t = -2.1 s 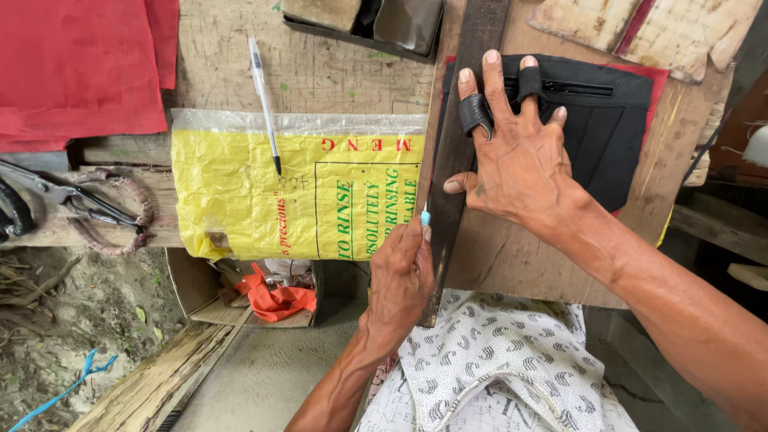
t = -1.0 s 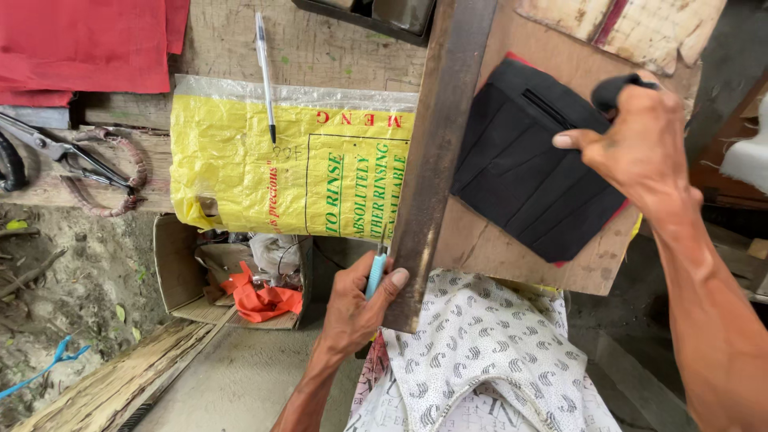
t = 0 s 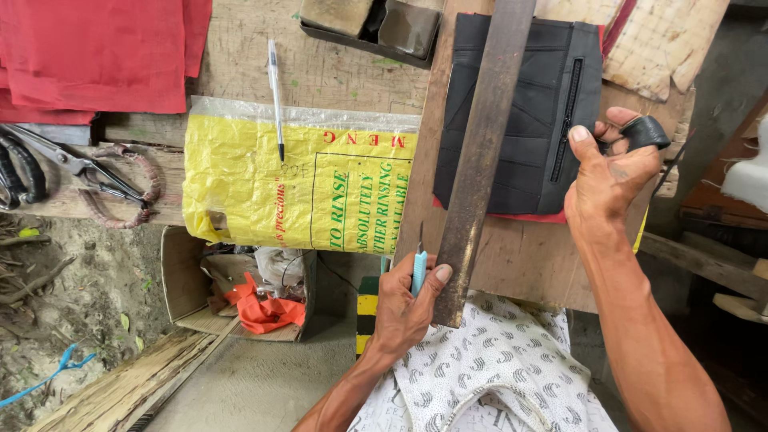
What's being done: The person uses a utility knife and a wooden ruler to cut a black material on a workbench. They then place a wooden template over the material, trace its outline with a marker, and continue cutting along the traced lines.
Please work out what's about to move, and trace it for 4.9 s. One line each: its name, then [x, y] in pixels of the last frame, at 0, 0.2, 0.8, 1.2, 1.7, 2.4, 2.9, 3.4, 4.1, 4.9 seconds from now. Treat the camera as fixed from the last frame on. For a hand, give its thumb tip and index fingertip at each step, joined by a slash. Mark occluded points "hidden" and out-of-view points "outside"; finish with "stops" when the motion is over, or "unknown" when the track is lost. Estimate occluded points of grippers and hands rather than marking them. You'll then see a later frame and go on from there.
utility knife with light blue handle: [419, 270] [409, 274] [412, 270] [410, 267] [407, 268] [408, 264] [409, 263] [407, 260] [407, 258] [441, 75]
long dark ruler: [481, 162] [466, 162] [469, 157] [468, 139] [462, 141] [460, 147] [459, 151] [456, 153] [457, 148] [459, 121]
left hand: [445, 270]/[441, 272] [435, 268]/[430, 269] [434, 263]/[425, 266] [433, 260]/[425, 263] [433, 258]/[431, 266] [435, 255]/[433, 267] [434, 254]/[432, 270] [432, 251]/[428, 270] [432, 249]/[428, 270] [443, 82]/[445, 70]
right hand: [573, 136]/[611, 118] [571, 135]/[610, 118] [516, 113]/[526, 90] [478, 87]/[491, 51] [464, 98]/[480, 42] [466, 101]/[480, 47] [470, 99]/[482, 48] [466, 115]/[479, 44] [457, 160]/[483, 39] [465, 153]/[474, 39]

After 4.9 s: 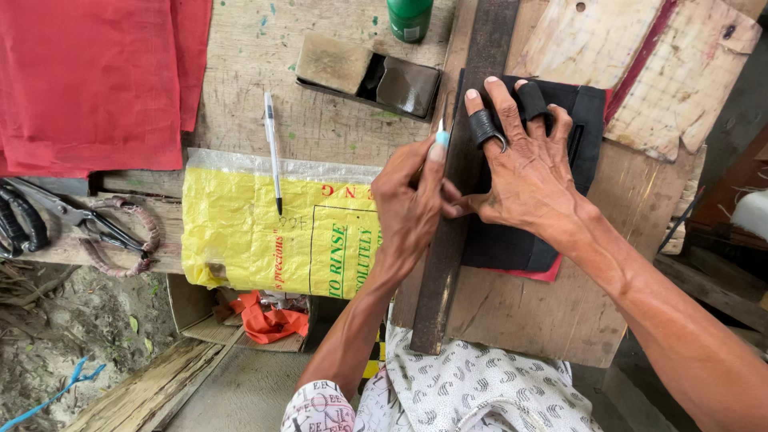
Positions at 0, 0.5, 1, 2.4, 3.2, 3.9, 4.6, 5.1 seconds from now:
utility knife with light blue handle: [440, 142] [450, 100] [456, 101] [444, 182] [421, 277] [387, 121] [368, 104] [389, 125]
long dark ruler: [458, 180] [463, 180] [462, 183] [460, 199] [452, 202] [456, 176] [459, 163] [455, 165]
left hand: [441, 151]/[444, 135] [452, 106]/[456, 94] [459, 101]/[463, 97] [446, 190]/[443, 192] [419, 294]/[418, 274] [379, 117]/[394, 132] [373, 110]/[388, 141] [384, 122]/[394, 148]
right hand: [464, 210]/[476, 99] [453, 214]/[479, 100] [455, 212]/[477, 102] [478, 208]/[471, 107] [445, 232]/[468, 109] [444, 231]/[460, 111] stops

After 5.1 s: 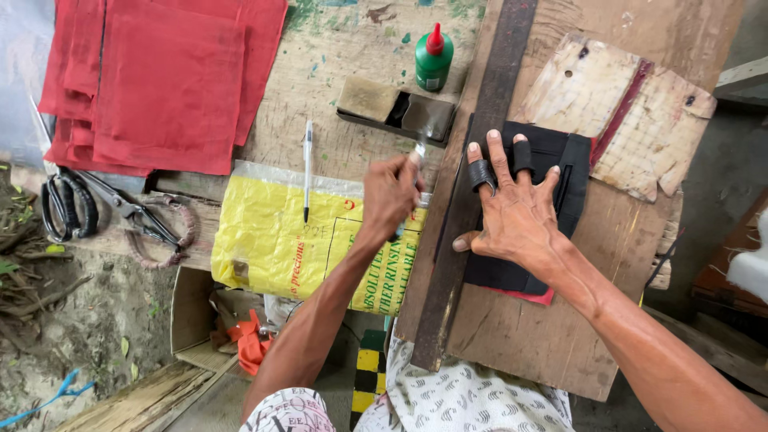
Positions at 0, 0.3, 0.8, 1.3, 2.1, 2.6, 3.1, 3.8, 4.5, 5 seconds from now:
utility knife with light blue handle: [418, 156] [411, 152] [406, 140] [423, 156] [414, 145] [423, 151] [412, 139] [416, 140] [428, 157] [420, 149]
left hand: [414, 154]/[420, 176] [408, 160]/[419, 171] [410, 152]/[405, 144] [421, 162]/[419, 157] [414, 160]/[411, 161] [418, 161]/[416, 162] [415, 158]/[414, 159] [417, 154]/[414, 152] [422, 147]/[429, 166] [414, 151]/[426, 155]

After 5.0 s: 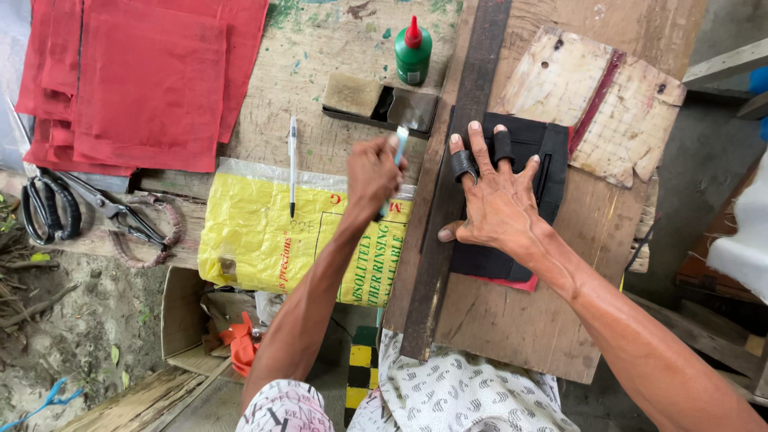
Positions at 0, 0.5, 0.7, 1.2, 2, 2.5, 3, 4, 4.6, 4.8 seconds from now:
utility knife with light blue handle: [400, 144] [393, 139] [387, 134] [406, 148] [445, 131] [445, 130] [446, 124] [447, 139] [437, 172] [433, 190]
long dark ruler: [452, 185] [452, 184] [452, 185] [452, 183] [451, 187] [452, 190] [450, 192] [452, 201] stops
left hand: [393, 147]/[406, 149] [391, 137]/[403, 162] [385, 132]/[389, 157] [405, 149]/[401, 152] [445, 130]/[450, 127] [444, 127]/[449, 141] [447, 122]/[454, 134] [448, 142]/[446, 153] [435, 183]/[435, 188] [430, 201]/[428, 208]
right hand: [438, 241]/[456, 140] [437, 244]/[456, 140] [438, 243]/[455, 141] [439, 241]/[455, 138] [445, 235]/[463, 132] [445, 238]/[463, 132] [444, 238]/[463, 134] [449, 235]/[462, 136] [453, 229]/[461, 131] [456, 226]/[457, 136]

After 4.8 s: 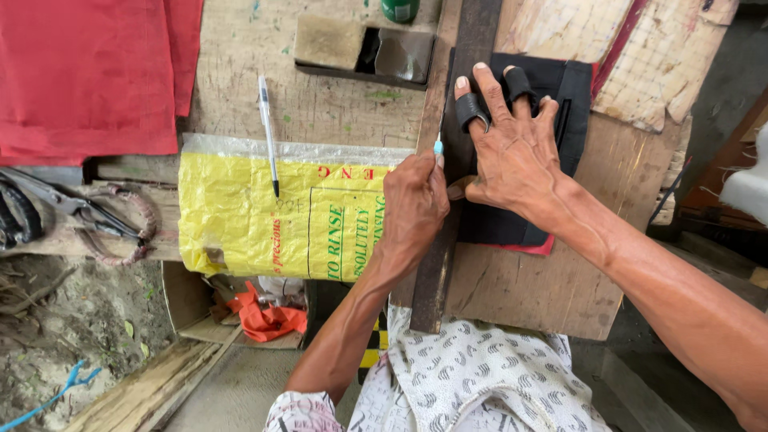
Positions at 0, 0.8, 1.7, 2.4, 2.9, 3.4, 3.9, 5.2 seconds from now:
utility knife with light blue handle: [438, 150] [434, 190] [373, 313] [441, 311] [415, 294] [417, 295] [414, 292] [410, 290]
long dark ruler: [455, 166] [456, 171] [447, 176] [491, 174] [477, 165] [472, 169] [474, 169] [472, 181]
black zippered panel with red lining: [515, 150] [515, 150] [515, 152] [532, 190] [540, 156] [544, 166] stops
left hand: [435, 163]/[434, 171] [431, 206]/[431, 206] [396, 306]/[379, 293] [467, 317]/[466, 320] [437, 292]/[440, 292] [439, 291]/[438, 290] [436, 285]/[435, 284] [434, 281]/[440, 293]
right hand: [464, 189]/[464, 82] [451, 203]/[465, 87] [478, 165]/[505, 75] [595, 169]/[621, 168] [604, 183]/[639, 161] [545, 165]/[571, 146] [474, 136]/[489, 97] [477, 138]/[484, 93]

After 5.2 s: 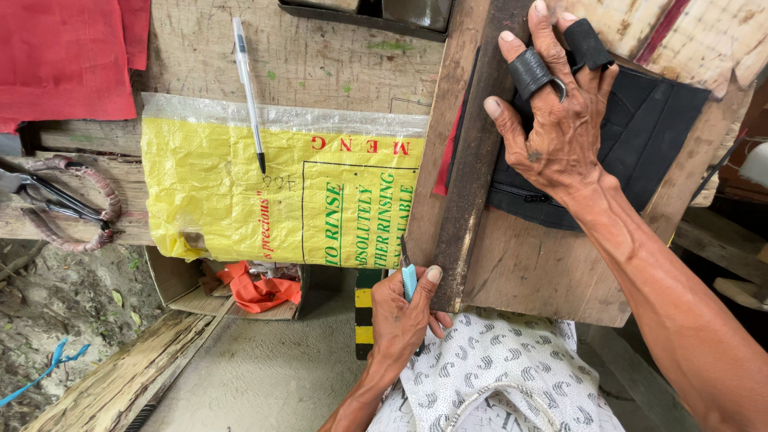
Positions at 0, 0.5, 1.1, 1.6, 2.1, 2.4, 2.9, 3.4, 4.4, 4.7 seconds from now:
utility knife with light blue handle: [409, 280] [408, 278] [419, 284] [420, 285] [417, 280] [414, 279] [411, 278] [409, 282] [465, 82] [463, 80]
long dark ruler: [478, 156] [477, 158] [478, 155] [478, 156] [476, 155] [475, 147] [475, 145] [474, 144] [469, 137] [466, 136]
left hand: [436, 271]/[441, 282] [434, 269]/[440, 281] [445, 275]/[435, 294] [449, 275]/[439, 297] [442, 268]/[429, 295] [440, 268]/[426, 297] [440, 268]/[424, 297] [434, 273]/[429, 289] [469, 86]/[474, 87] [468, 82]/[474, 90]
right hand: [489, 108]/[500, 52] [488, 107]/[498, 47] [487, 107]/[497, 49] [490, 106]/[498, 48] [489, 105]/[501, 48] [471, 170]/[503, 42] [458, 174]/[487, 64] [458, 188]/[492, 57] [462, 188]/[490, 67] [469, 184]/[489, 70]

